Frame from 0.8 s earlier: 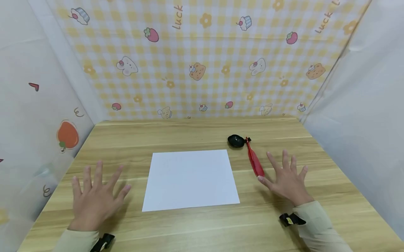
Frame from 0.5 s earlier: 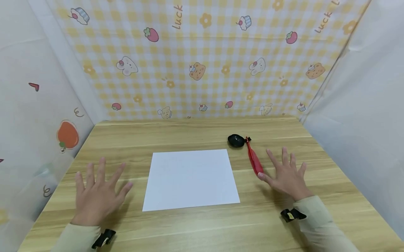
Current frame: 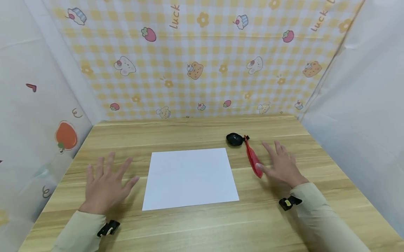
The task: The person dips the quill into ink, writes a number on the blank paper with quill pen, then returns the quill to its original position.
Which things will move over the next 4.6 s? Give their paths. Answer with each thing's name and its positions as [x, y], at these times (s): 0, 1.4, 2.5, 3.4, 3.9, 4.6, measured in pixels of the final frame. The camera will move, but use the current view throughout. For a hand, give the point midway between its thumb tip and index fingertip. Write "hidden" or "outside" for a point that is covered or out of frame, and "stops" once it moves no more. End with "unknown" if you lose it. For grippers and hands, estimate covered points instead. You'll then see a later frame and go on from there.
left hand: [131, 167] [154, 186] stops
right hand: [259, 154] [250, 146] [247, 148] [247, 150] [248, 147] [247, 140]

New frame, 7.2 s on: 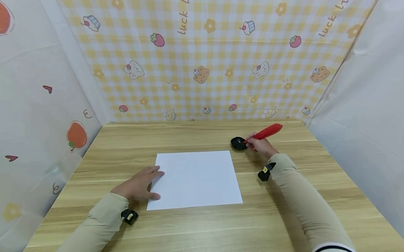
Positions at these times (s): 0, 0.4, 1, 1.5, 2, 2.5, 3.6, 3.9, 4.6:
red feather quill pen: [263, 134] [260, 133] [258, 133] [260, 132] [261, 130] [257, 130] [235, 136] [230, 137] [218, 141]
right hand: [246, 140] [245, 141] [244, 141] [244, 139] [242, 136] [236, 136] [216, 143] [211, 145] [200, 149]

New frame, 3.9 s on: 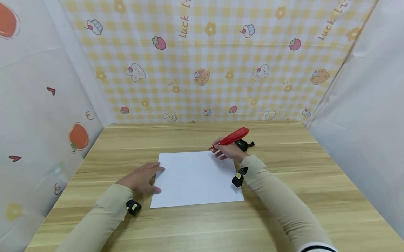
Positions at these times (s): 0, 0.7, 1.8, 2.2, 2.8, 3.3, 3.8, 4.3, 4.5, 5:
red feather quill pen: [230, 139] [218, 142] [211, 143] [210, 143] [209, 144] [208, 145] stops
right hand: [211, 147] [201, 150] [194, 151] [194, 152] [194, 152] [194, 152] [193, 153] [192, 156] stops

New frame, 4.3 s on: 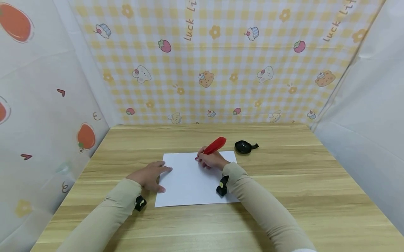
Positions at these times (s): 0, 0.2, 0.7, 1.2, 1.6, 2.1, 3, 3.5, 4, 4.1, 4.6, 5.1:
red feather quill pen: [211, 148] [212, 148] [212, 148] [212, 150] [212, 153] [213, 155] [214, 161] [215, 165] [217, 168] [217, 169] [222, 168] [225, 165]
right hand: [196, 156] [196, 157] [195, 158] [196, 162] [196, 164] [196, 168] [197, 176] [199, 182] [202, 187] [203, 187] [209, 189] [213, 187]

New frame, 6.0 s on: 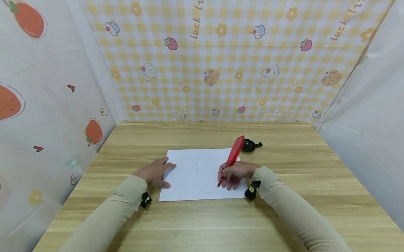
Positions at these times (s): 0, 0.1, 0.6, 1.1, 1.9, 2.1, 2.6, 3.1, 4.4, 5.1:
red feather quill pen: [232, 158] [232, 158] [232, 157] [232, 157] [233, 155] [233, 154] [233, 151] [232, 148] [225, 148] [219, 149]
right hand: [220, 179] [220, 179] [220, 177] [220, 178] [221, 175] [221, 174] [220, 169] [218, 166] [209, 162] [204, 164]

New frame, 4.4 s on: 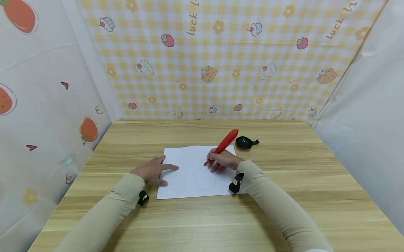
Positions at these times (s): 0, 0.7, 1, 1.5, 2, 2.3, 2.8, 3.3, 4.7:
red feather quill pen: [222, 146] [216, 147] [214, 148] [212, 149] [212, 150] [212, 149] [219, 146] [232, 143] [260, 149]
right hand: [207, 160] [201, 162] [199, 164] [197, 166] [197, 166] [197, 166] [203, 161] [216, 154] [250, 143]

